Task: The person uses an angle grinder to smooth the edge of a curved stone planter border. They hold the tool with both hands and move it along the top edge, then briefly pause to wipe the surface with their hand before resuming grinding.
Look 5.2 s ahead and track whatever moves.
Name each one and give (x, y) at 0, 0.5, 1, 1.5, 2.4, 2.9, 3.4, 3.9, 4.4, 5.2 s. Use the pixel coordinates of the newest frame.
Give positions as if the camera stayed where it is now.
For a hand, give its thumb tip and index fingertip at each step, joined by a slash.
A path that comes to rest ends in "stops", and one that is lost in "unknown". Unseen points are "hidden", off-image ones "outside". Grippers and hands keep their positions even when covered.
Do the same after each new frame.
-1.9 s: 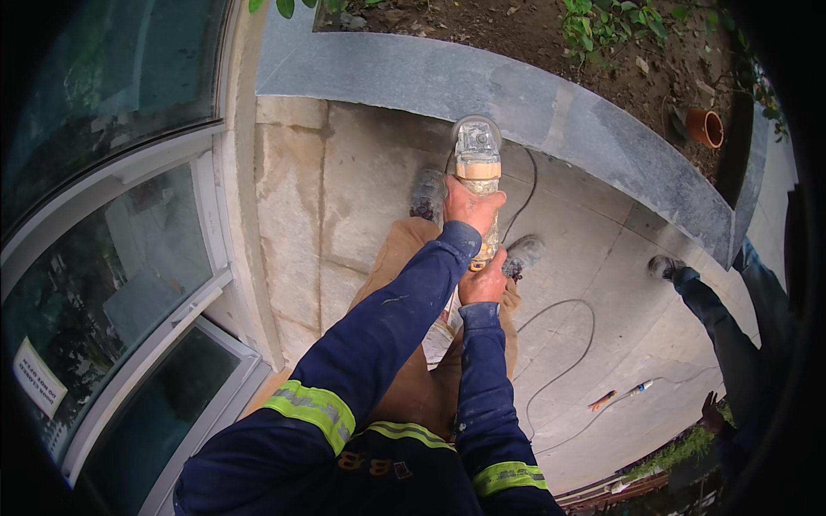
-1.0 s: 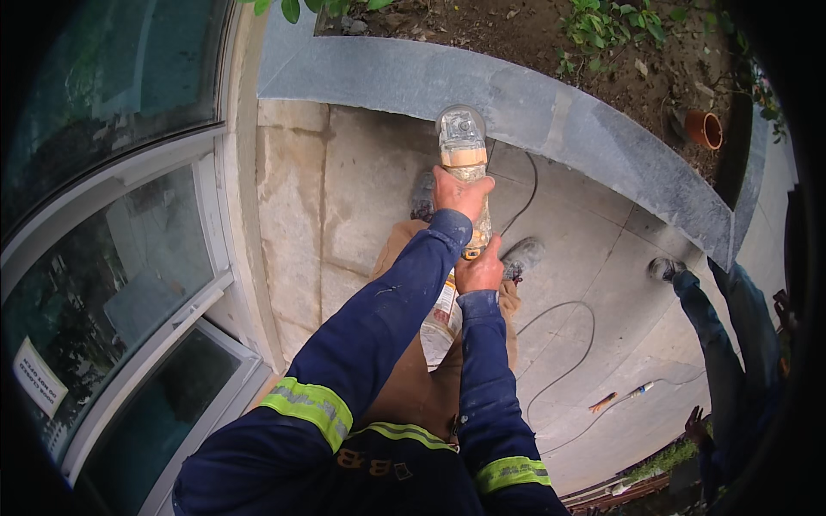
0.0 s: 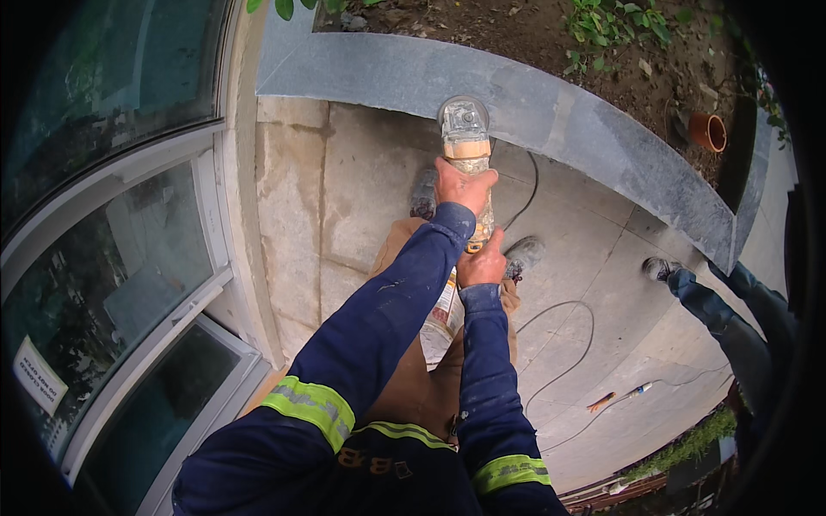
dusty orange corded angle grinder: (469, 170) (475, 179) (480, 189) (481, 196) (485, 195) (492, 197) (491, 197) (500, 203) (496, 199) (478, 198)
left hand: (494, 174)/(458, 162) (498, 184)/(463, 172) (504, 196)/(467, 182) (503, 203)/(468, 187) (504, 204)/(469, 185) (508, 205)/(475, 184) (506, 206)/(474, 186) (515, 213)/(482, 191) (512, 210)/(479, 188) (493, 208)/(459, 188)
right hand: (465, 249)/(496, 229) (467, 257)/(499, 238) (472, 266)/(507, 247) (469, 267)/(504, 250) (468, 267)/(504, 250) (466, 267)/(503, 250) (466, 268)/(502, 252) (473, 273)/(506, 259) (470, 270)/(503, 256) (456, 268)/(489, 252)

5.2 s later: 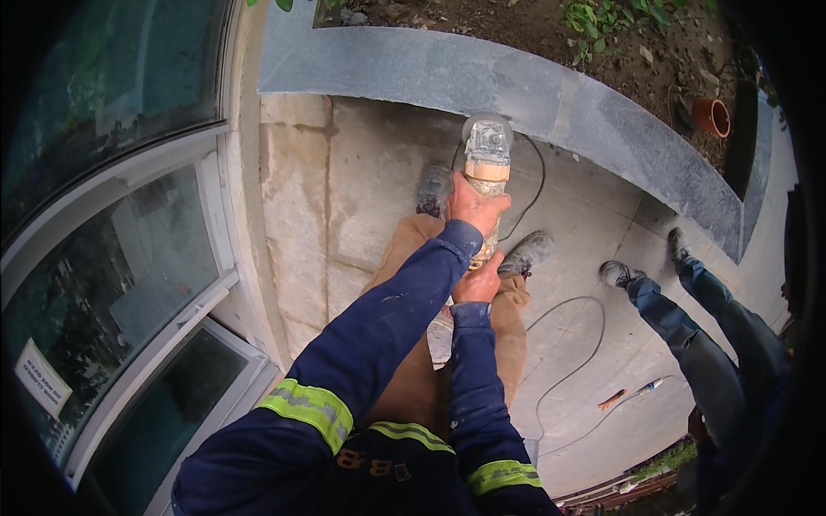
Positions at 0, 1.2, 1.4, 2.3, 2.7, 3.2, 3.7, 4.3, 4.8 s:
dusty orange corded angle grinder: (485, 188) (457, 180) (465, 187) (480, 189) stops
left hand: (501, 197)/(466, 179) (480, 187)/(444, 171) (485, 194)/(450, 176) (505, 197)/(470, 179) (509, 195)/(472, 177) (511, 195)/(473, 177) (502, 189)/(466, 173) stops
right hand: (465, 262)/(498, 244) (447, 254)/(481, 237) (449, 258)/(486, 241) (464, 258)/(498, 244) stops

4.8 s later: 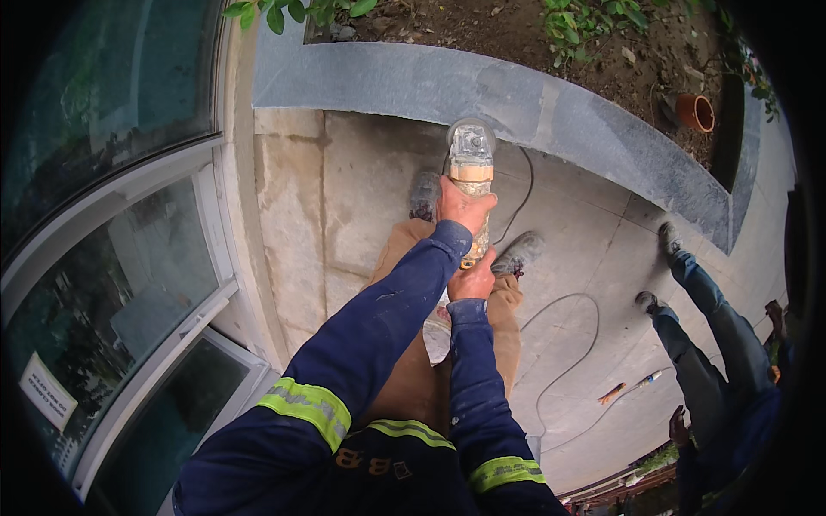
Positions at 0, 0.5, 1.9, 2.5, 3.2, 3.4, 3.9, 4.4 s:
dusty orange corded angle grinder: (472, 190) (473, 186) (456, 172) (347, 241) (349, 249) (353, 245) (360, 252) (382, 253)
left hand: (491, 196)/(456, 181) (491, 192)/(454, 177) (480, 175)/(444, 165) (351, 225)/(336, 210) (348, 234)/(337, 223) (357, 234)/(346, 222) (374, 247)/(356, 223) (403, 245)/(383, 220)
right hand: (457, 262)/(491, 245) (458, 257)/(491, 240) (452, 246)/(484, 228) (445, 130)/(458, 98) (443, 72)/(456, 44) (416, 94)/(420, 61) (453, 62)/(465, 35) (543, 52)/(558, 37)

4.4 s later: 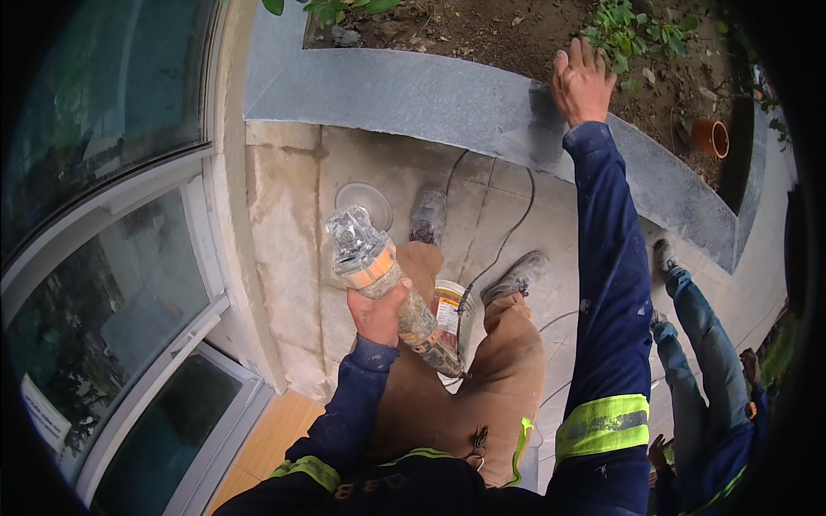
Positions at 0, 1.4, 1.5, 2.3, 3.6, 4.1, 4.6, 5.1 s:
dusty orange corded angle grinder: (387, 292) (475, 218) (475, 218) (470, 221) (459, 212) (459, 206) (469, 217) (483, 218)
left hand: (411, 284)/(388, 254) (497, 229)/(462, 208) (495, 229)/(461, 208) (492, 230)/(456, 211) (482, 218)/(446, 201) (481, 213)/(445, 193) (491, 226)/(455, 206) (504, 227)/(466, 206)
right hand: (566, 69)/(581, 53) (450, 288)/(489, 267) (450, 288)/(489, 267) (449, 289)/(487, 269) (442, 281)/(479, 259) (442, 279)/(478, 258) (449, 285)/(486, 266) (458, 286)/(493, 267)

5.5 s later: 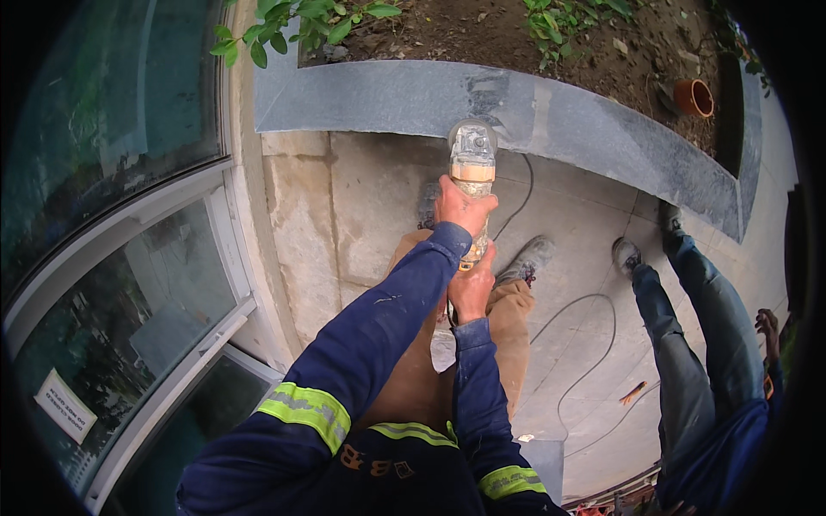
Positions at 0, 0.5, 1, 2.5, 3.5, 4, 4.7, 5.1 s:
dusty orange corded angle grinder: (472, 191) (475, 187) (447, 169) (468, 171) (491, 162) (492, 158) (483, 160) (488, 149)
left hand: (491, 198)/(457, 184) (495, 194)/(459, 179) (468, 170)/(436, 162) (487, 176)/(451, 165) (510, 170)/(474, 157) (513, 164)/(476, 152) (505, 164)/(468, 153) (510, 154)/(472, 142)
right hand: (457, 258)/(488, 238) (459, 255)/(492, 236) (441, 240)/(474, 214) (453, 246)/(489, 221) (474, 237)/(508, 215) (477, 230)/(509, 210) (470, 230)/(505, 210) (474, 222)/(509, 200)

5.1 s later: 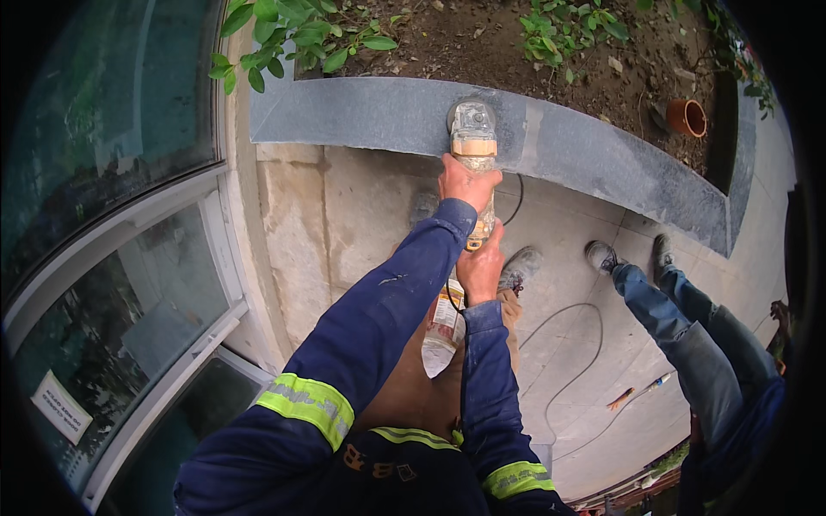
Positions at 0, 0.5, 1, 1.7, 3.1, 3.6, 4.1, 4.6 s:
dusty orange corded angle grinder: (476, 168) (479, 162) (477, 155) (484, 154) (469, 156) (464, 148) (461, 154) (462, 165)
left hand: (497, 174)/(461, 160) (499, 168)/(463, 156) (498, 160)/(462, 148) (504, 163)/(467, 148) (489, 161)/(451, 148) (487, 153)/(450, 143) (484, 158)/(445, 148) (483, 168)/(445, 158)
right hand: (461, 239)/(495, 218) (459, 233)/(495, 213) (464, 227)/(498, 207) (462, 227)/(498, 209) (452, 232)/(490, 210) (452, 227)/(489, 202) (452, 230)/(487, 205) (452, 239)/(487, 214)

